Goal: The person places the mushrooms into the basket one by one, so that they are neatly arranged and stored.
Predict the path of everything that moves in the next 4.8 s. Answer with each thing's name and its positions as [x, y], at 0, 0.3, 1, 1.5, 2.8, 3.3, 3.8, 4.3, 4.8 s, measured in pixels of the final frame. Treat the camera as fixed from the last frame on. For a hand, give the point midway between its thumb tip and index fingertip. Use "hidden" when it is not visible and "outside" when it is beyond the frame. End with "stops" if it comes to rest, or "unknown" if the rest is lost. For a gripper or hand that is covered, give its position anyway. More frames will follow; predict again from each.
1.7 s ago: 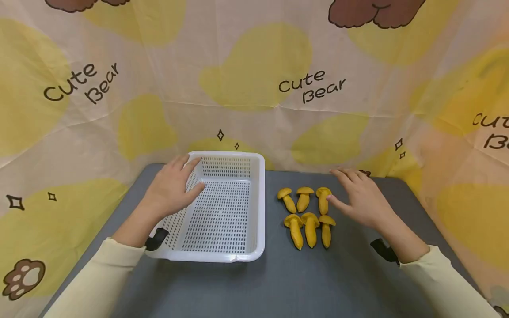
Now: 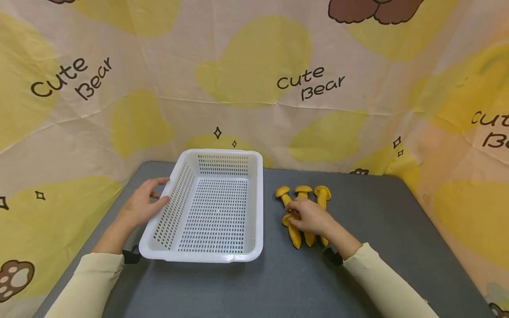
yellow mushroom: [293, 231] [293, 231] [292, 232] [290, 226] [277, 195] [259, 183] [237, 176] [213, 170] [197, 171]
right hand: [285, 216] [284, 218] [282, 218] [285, 212] [276, 182] [259, 169] [236, 161] [213, 155] [199, 158]

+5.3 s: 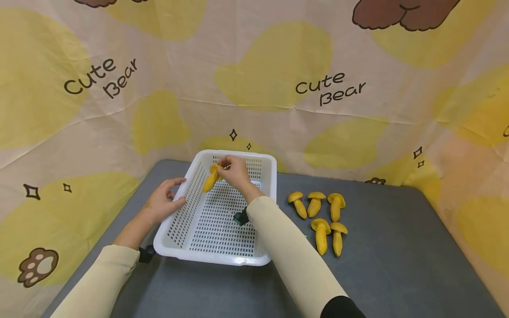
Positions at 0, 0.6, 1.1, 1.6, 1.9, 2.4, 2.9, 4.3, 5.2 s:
yellow mushroom: [212, 178] [213, 187] stops
right hand: [214, 168] [215, 177] [217, 179] [217, 179] [218, 179] [217, 180] [215, 178] [221, 156] [271, 172]

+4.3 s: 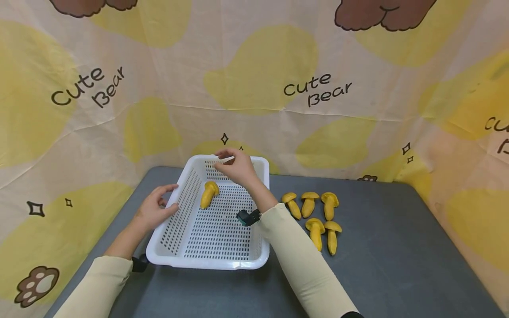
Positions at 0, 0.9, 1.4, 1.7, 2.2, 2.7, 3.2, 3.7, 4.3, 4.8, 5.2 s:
yellow mushroom: [316, 233] [316, 233] [316, 233] [316, 233] [316, 233] [316, 233] [315, 236] [312, 234] [306, 228] [302, 222] [298, 215]
right hand: [212, 160] [261, 174] [283, 192] [294, 201] [305, 216] [307, 222] [306, 222] [305, 221] [300, 213] [297, 207] [294, 200]

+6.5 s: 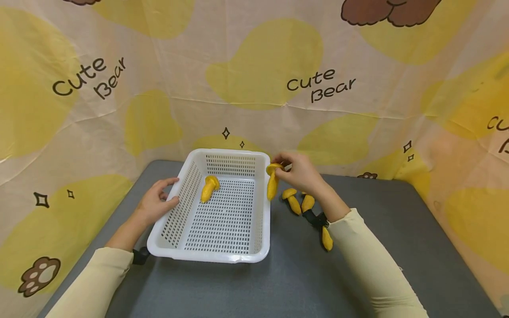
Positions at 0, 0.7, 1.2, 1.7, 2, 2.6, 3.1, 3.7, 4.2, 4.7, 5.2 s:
yellow mushroom: [273, 182] [240, 174] [228, 169] [221, 174] [220, 176] [222, 187] [223, 189] stops
right hand: [270, 168] [240, 159] [228, 156] [221, 161] [221, 164] [221, 175] [222, 179] [224, 181] [223, 180] [223, 180] [221, 176]

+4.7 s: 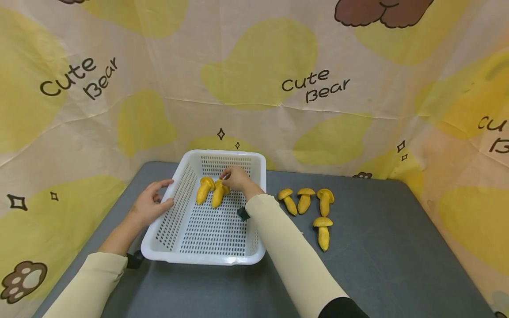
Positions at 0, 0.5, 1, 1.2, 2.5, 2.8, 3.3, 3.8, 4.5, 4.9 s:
right hand: [218, 182] [215, 178] [214, 174] [212, 168] [226, 167] [237, 168] [257, 172] [277, 179] [301, 193] [308, 203]

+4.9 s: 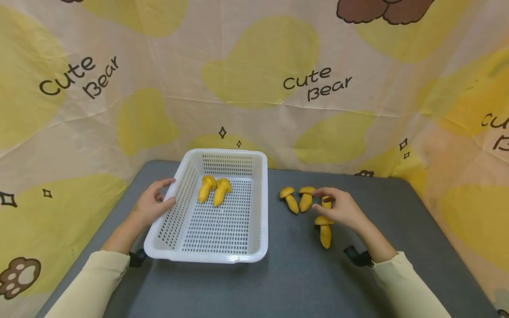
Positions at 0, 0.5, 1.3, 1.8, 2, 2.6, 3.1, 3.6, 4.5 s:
yellow mushroom: [324, 231] [324, 231] [325, 233] [323, 232] [323, 231] [317, 221] [304, 209] [291, 200] [259, 185]
right hand: [310, 202] [313, 216] [315, 222] [313, 222] [313, 221] [309, 211] [298, 198] [286, 188] [254, 175]

